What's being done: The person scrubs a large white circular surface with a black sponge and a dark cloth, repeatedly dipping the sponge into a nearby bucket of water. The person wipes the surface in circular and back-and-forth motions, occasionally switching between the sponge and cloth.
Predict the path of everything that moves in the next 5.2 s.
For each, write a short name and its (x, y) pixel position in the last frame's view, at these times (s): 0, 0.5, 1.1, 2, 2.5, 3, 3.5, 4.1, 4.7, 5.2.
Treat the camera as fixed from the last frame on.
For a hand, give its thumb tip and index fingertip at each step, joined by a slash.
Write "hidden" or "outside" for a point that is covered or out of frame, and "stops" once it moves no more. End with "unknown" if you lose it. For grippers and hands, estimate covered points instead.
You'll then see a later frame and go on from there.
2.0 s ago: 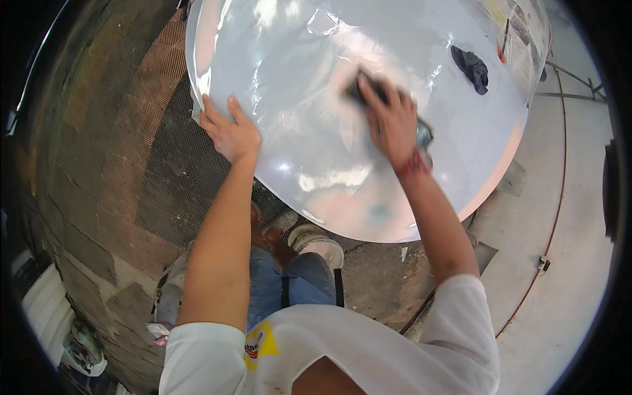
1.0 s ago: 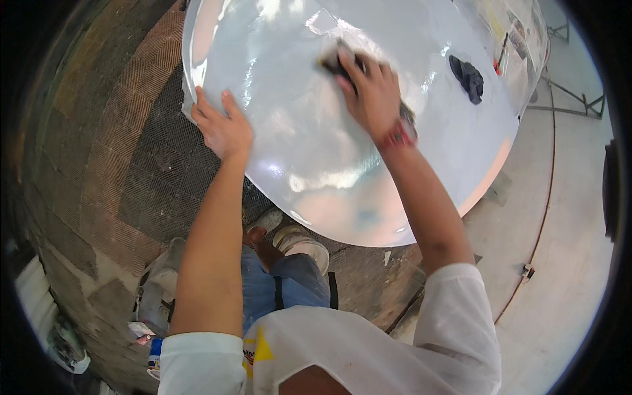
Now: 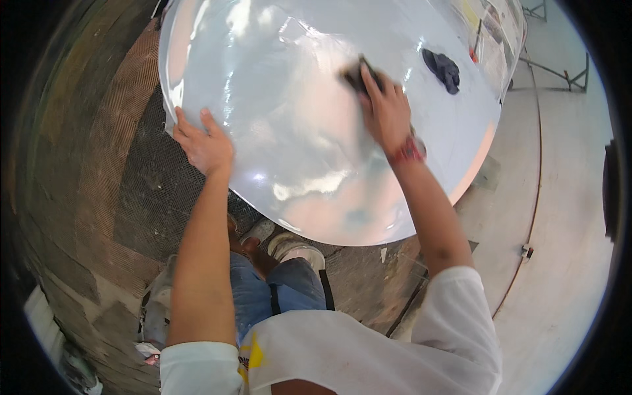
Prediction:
black rectangular sanding block: (383, 106) (396, 103) (360, 85) (330, 98) (343, 66) (349, 90) (356, 67) (370, 126) (380, 85) (393, 85)
right hand: (365, 98)/(364, 68) (381, 92)/(381, 62) (344, 86)/(343, 54) (315, 91)/(304, 59) (330, 65)/(318, 33) (325, 95)/(317, 67) (331, 61)/(334, 37) (343, 130)/(342, 108) (354, 71)/(362, 54) (373, 65)/(382, 52)

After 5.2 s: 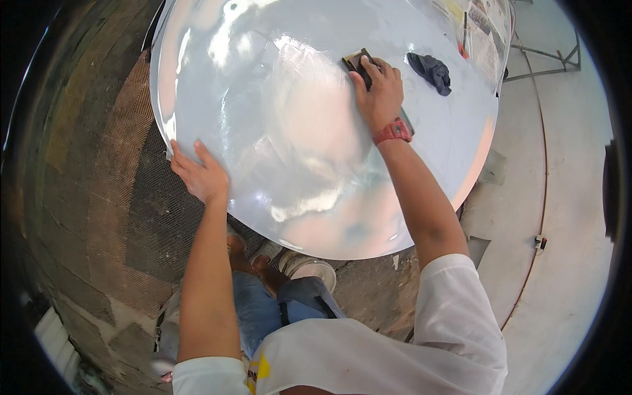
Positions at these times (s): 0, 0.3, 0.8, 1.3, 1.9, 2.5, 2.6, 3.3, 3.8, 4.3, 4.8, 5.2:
black rectangular sanding block: (378, 95) (356, 170) (334, 159) (317, 153) (328, 92) (323, 71) (324, 116) (371, 169) (376, 172) (382, 171) (358, 168) (327, 166)
right hand: (356, 78)/(364, 62) (339, 171)/(332, 147) (316, 160)/(301, 140) (298, 162)/(281, 143) (304, 90)/(297, 66) (305, 73)/(297, 47) (308, 117)/(294, 90) (359, 175)/(348, 155) (363, 172)/(355, 151) (369, 176)/(366, 153) (344, 169)/(333, 146) (310, 173)/(295, 154)

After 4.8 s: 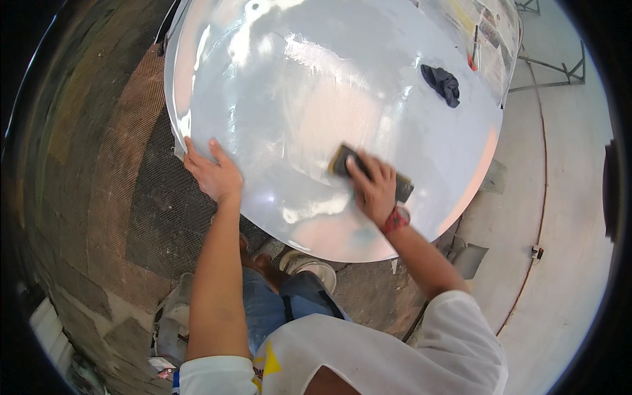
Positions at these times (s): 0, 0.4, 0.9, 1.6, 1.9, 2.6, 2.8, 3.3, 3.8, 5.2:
black rectangular sanding block: (371, 175) (342, 171) (326, 166) (360, 120) (367, 173) (343, 137) (343, 137) (343, 137) (352, 138) (373, 99)
dark crumpled cloth: (442, 84) (442, 84) (442, 84) (442, 84) (442, 84) (442, 84) (440, 84) (443, 144) (430, 187) (407, 205)
left hand: (212, 141)/(185, 139) (209, 141)/(182, 141) (209, 142)/(181, 140) (213, 141)/(184, 139) (210, 143)/(183, 141) (205, 138)/(178, 140) (210, 144)/(182, 142) (221, 143)/(194, 131) (341, 156)/(361, 142) (379, 115)/(396, 106)
right hand: (357, 174)/(349, 152) (324, 177)/(312, 157) (310, 173)/(292, 151) (340, 120)/(332, 93) (351, 180)/(341, 159) (354, 121)/(364, 96) (439, 69)/(461, 81) (449, 124)/(453, 130) (426, 170)/(441, 179) (401, 188)/(419, 198)

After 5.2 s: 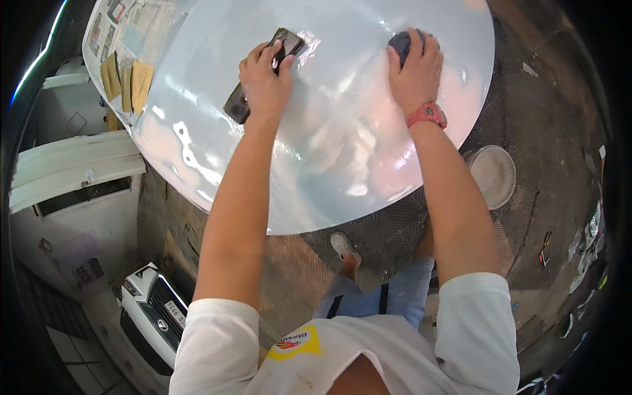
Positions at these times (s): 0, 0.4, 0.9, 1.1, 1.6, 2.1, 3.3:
black rectangular sanding block: (264, 76) (276, 126) (285, 128) (280, 91) (257, 97) (246, 100) (277, 170)
left hand: (286, 65)/(276, 46) (297, 120)/(291, 101) (308, 118)/(301, 98) (306, 86)/(294, 67) (281, 88)/(269, 71) (269, 93)/(257, 76) (296, 157)/(286, 137)

